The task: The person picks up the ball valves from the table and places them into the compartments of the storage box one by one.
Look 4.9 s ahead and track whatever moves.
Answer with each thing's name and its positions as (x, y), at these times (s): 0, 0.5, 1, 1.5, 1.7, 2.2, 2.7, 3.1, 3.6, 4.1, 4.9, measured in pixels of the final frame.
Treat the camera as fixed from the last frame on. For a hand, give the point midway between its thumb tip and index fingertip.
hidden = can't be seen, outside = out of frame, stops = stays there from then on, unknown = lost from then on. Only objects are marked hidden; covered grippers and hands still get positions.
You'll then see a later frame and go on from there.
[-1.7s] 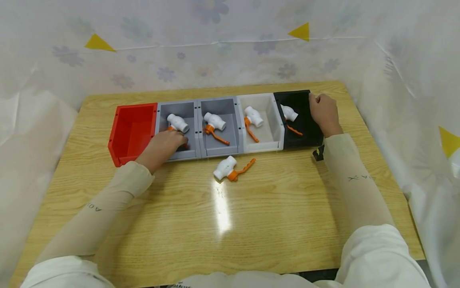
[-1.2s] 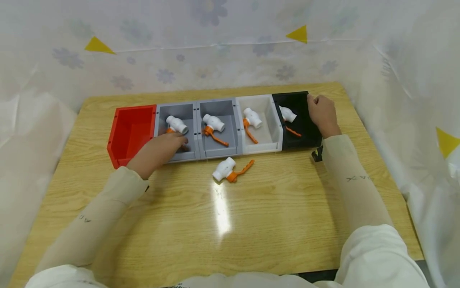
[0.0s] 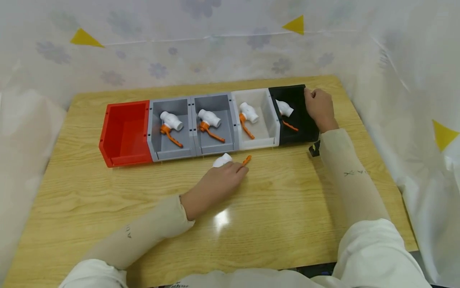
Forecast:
white ball valve with orange handle: (224, 164) (222, 166) (221, 166) (222, 167) (222, 167) (224, 169) (225, 169) (225, 167) (228, 169) (229, 164) (175, 133)
left hand: (244, 173) (247, 169) (247, 171) (244, 180) (243, 183) (245, 188) (244, 190) (247, 191) (246, 196) (241, 197) (185, 169)

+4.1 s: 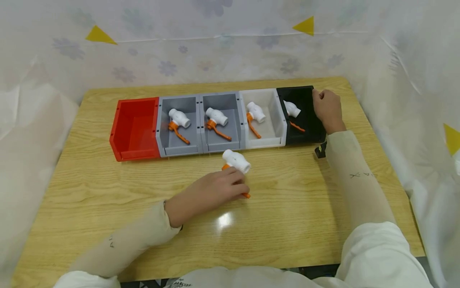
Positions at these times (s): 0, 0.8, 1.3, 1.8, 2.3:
white ball valve with orange handle: (236, 162) (183, 130) (153, 121) (130, 116) hidden
left hand: (246, 195) (192, 165) (163, 153) (141, 145) unknown

